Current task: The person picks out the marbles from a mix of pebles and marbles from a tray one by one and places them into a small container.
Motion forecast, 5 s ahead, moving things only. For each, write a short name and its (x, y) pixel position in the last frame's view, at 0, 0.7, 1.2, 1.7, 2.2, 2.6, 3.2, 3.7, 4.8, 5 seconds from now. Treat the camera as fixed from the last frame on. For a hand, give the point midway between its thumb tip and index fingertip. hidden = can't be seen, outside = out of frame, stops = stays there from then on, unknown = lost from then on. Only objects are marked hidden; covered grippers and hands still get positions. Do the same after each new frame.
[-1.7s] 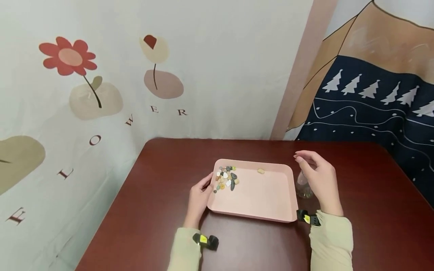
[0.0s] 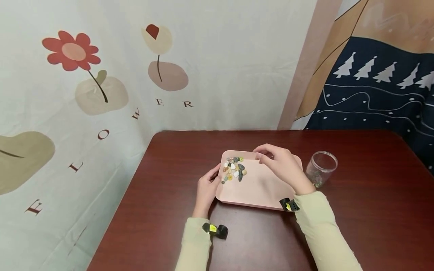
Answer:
small yellow-green marble: (241, 160) (241, 160) (241, 160) (241, 160) (242, 159) (246, 161) hidden hidden (253, 159) (257, 159)
right hand: (250, 155) (240, 158) (237, 158) (237, 159) (237, 162) (240, 166) (242, 167) (244, 164) (248, 160) (252, 160)

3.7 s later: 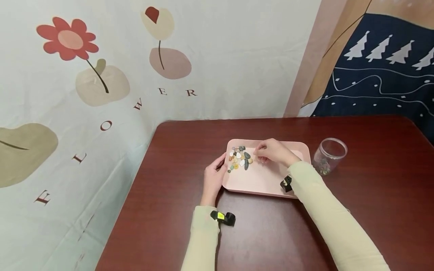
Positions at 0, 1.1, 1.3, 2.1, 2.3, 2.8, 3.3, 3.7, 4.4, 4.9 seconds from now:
small yellow-green marble: hidden (260, 149) (265, 149) (277, 148) (287, 145) (307, 141) (323, 139) (334, 136) (345, 134) (349, 136)
right hand: (250, 154) (254, 150) (258, 150) (272, 150) (281, 146) (301, 142) (318, 139) (328, 137) (340, 135) (345, 136)

